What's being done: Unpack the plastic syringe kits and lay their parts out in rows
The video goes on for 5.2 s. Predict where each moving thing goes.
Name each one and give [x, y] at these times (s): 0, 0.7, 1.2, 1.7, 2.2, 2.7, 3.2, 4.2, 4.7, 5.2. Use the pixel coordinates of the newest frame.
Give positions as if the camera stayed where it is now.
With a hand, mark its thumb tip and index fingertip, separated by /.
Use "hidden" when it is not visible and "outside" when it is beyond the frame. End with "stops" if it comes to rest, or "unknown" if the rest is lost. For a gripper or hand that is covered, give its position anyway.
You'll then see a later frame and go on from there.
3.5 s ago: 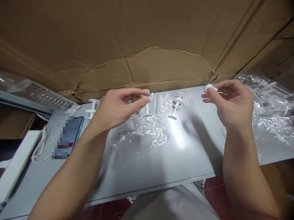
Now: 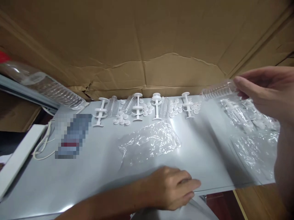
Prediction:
clear ribbed syringe barrel: hidden [199, 88] [196, 91] [202, 99] [208, 105] [207, 105] [207, 104] [205, 102] [205, 103] [206, 104]
left hand: [193, 196]/[200, 185] [191, 194]/[190, 189] [190, 193]/[189, 190] [190, 193]/[190, 190] [191, 193]/[191, 191] [190, 194]/[191, 192] [190, 194]/[191, 191] [191, 195]/[193, 191] [191, 202]/[190, 198] [157, 179]/[163, 172]

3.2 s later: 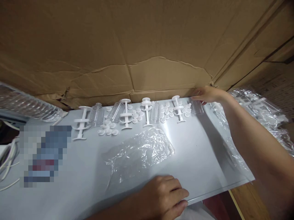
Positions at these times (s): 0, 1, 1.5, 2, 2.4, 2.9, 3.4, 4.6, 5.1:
empty clear plastic bag: [140, 155] [140, 155] [140, 155] [140, 155] [151, 172] [153, 179] [169, 185] [265, 151] [264, 150]
clear plastic bag with white nozzles: [219, 114] [219, 114] [219, 114] [219, 114] [219, 114] [219, 114] [219, 114] [219, 114] [233, 107]
left hand: [186, 204]/[187, 200] [187, 206]/[189, 200] [187, 216]/[186, 211] [150, 193]/[157, 184] [131, 209]/[133, 185] [121, 203]/[134, 194] [125, 208]/[142, 201] [240, 128]/[217, 121] [232, 107]/[234, 107]
right hand: [191, 98]/[193, 99] [189, 95]/[192, 98] [191, 92]/[197, 93] [167, 186]/[166, 158] [179, 175]/[174, 167] [186, 178]/[183, 158] [219, 172]/[221, 142] [262, 159]/[291, 156] [253, 157]/[293, 155]

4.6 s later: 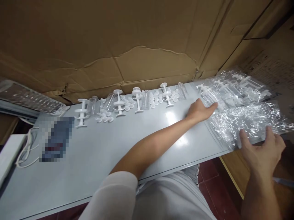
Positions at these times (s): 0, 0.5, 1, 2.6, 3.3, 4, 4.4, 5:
empty clear plastic bag: [246, 123] [249, 124] [238, 126] stops
clear plastic bag with white nozzles: [209, 96] [216, 87] [166, 138] [153, 143] [163, 147] [164, 139] [164, 136] [169, 137]
white syringe plunger: hidden hidden [171, 130] [158, 141] [159, 155] [162, 138] [161, 137] [160, 144]
clear ribbed syringe barrel: hidden hidden [159, 147] [141, 144] [170, 137] hidden hidden [172, 135]
left hand: [221, 105]/[204, 103] [213, 87]/[216, 87] [148, 138]/[147, 139] [124, 137]/[116, 130] [170, 122]/[171, 118] [140, 152]/[142, 150] [145, 150]/[149, 149] [159, 151]/[158, 149]
right hand: [243, 131]/[271, 127] [238, 132]/[275, 126] [228, 133]/[246, 113] [179, 140]/[181, 145] [148, 219]/[150, 214] [172, 137]/[168, 126] [176, 134]/[173, 121] [177, 136]/[177, 119]

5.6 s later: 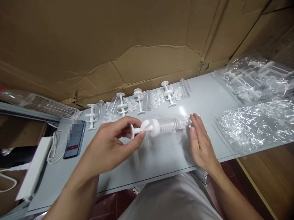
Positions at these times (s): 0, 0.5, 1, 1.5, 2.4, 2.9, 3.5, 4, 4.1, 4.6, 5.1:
clear plastic bag with white nozzles: [171, 130] [172, 126] [184, 125] stops
white syringe plunger: [147, 128] [89, 128] [129, 151] [126, 162] [121, 171] [123, 167] [128, 160] [119, 155] [116, 157] [127, 157] [126, 151]
clear ribbed syringe barrel: [169, 126] [120, 124] [148, 149] [142, 156] [141, 164] [140, 165] [143, 161] [138, 152] [136, 154] [148, 156] [147, 147]
white syringe nozzle: [187, 122] [143, 120] [154, 148] [146, 151] [149, 161] [146, 166] [149, 160] [155, 141] [162, 134] [190, 81] [186, 80]
left hand: [143, 133]/[140, 128] [89, 130]/[88, 126] [126, 156]/[128, 144] [132, 164]/[130, 154] [129, 176]/[126, 163] [125, 166]/[130, 161] [128, 153]/[138, 155] [121, 151]/[130, 150] [116, 151]/[127, 149] [131, 155]/[135, 151] [131, 145]/[134, 143]
right hand: [191, 132]/[190, 115] [198, 125]/[195, 111] [159, 135]/[173, 150] [158, 140]/[170, 159] [161, 158]/[167, 167] [159, 164]/[160, 165] [165, 161]/[165, 163] [171, 144]/[173, 150] [179, 134]/[181, 137] [193, 76]/[200, 83] [197, 66]/[207, 82]

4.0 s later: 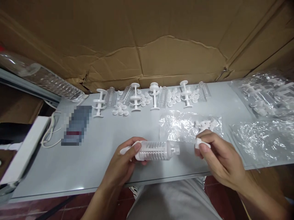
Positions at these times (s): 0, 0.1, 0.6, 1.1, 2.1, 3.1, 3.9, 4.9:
white syringe plunger: [132, 150] [129, 152] [142, 154] [142, 147] [143, 154] [226, 76] [213, 84] [211, 92]
clear ribbed syringe barrel: [158, 150] [155, 152] [171, 155] [169, 144] [192, 155] [241, 95] [231, 96] [231, 94]
white syringe nozzle: [201, 144] [211, 137] [214, 86] [211, 84] [216, 91] hidden hidden hidden
left hand: [144, 147]/[146, 147] [138, 146]/[142, 145] [155, 153]/[152, 148] [155, 142]/[151, 140] [149, 160]/[142, 146] [223, 81]/[226, 76] [217, 88]/[213, 87] [170, 100]/[164, 96]
right hand: [200, 148]/[201, 154] [209, 139]/[209, 142] [216, 82]/[219, 90] [225, 72]/[227, 91] [203, 144]/[199, 138] [223, 85]/[235, 91] [218, 88]/[224, 95] [216, 84]/[226, 95]

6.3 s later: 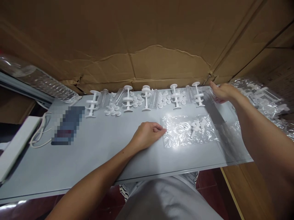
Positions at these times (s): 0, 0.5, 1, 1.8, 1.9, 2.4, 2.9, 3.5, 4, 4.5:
clear plastic bag with white nozzles: [188, 131] [174, 135] [175, 135] [170, 137] [167, 137] [165, 133] [166, 140] [168, 141] [169, 143] [169, 143]
left hand: [166, 130]/[163, 135] [151, 135]/[146, 134] [149, 136]/[145, 136] [144, 137]/[139, 136] [142, 136]/[138, 137] [136, 143]/[133, 133] [141, 152]/[148, 151] [155, 147]/[162, 138] [158, 148]/[164, 142] [157, 149]/[162, 144]
right hand: [209, 84]/[214, 99] [206, 93]/[213, 100] [203, 89]/[212, 101] [201, 98]/[209, 98] [181, 126]/[188, 115] [172, 142]/[174, 126] [178, 138]/[176, 124] [176, 135]/[171, 129] [173, 138]/[167, 131] [173, 138]/[169, 129]

